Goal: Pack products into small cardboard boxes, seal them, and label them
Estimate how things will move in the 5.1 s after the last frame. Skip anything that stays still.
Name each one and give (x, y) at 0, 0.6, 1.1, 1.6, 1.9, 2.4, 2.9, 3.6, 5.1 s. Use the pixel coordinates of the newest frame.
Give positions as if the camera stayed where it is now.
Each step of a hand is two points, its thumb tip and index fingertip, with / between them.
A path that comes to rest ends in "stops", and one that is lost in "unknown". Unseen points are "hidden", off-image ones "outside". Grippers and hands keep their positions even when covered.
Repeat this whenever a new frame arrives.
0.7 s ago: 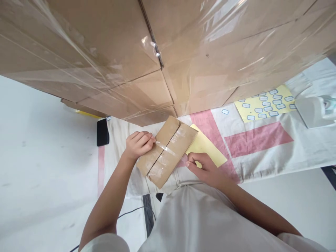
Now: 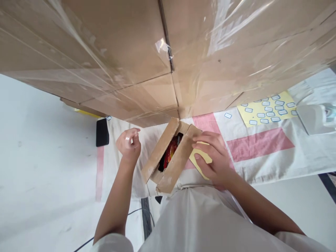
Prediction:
small cardboard box: (171, 155) (171, 157) (173, 155) (175, 154) (176, 155) (168, 157) (172, 162) (169, 163) (173, 165)
strip of clear tape: (131, 140) (158, 153) (173, 150) (170, 149) (175, 153) (172, 161) (172, 150) (168, 156) (175, 160)
left hand: (136, 134)/(138, 134) (159, 154)/(157, 153) (171, 148)/(173, 142) (167, 144)/(171, 139) (168, 145)/(170, 143) (161, 152)/(155, 150) (157, 153)/(158, 152) (151, 156)/(154, 157) (157, 159)/(166, 159)
right hand: (195, 152)/(191, 149) (173, 143)/(164, 135) (185, 138)/(170, 136) (181, 160)/(175, 156) (183, 163)/(188, 169) (182, 170)/(189, 177) (185, 152)/(192, 161) (184, 157)/(198, 171) (184, 159)/(183, 132)

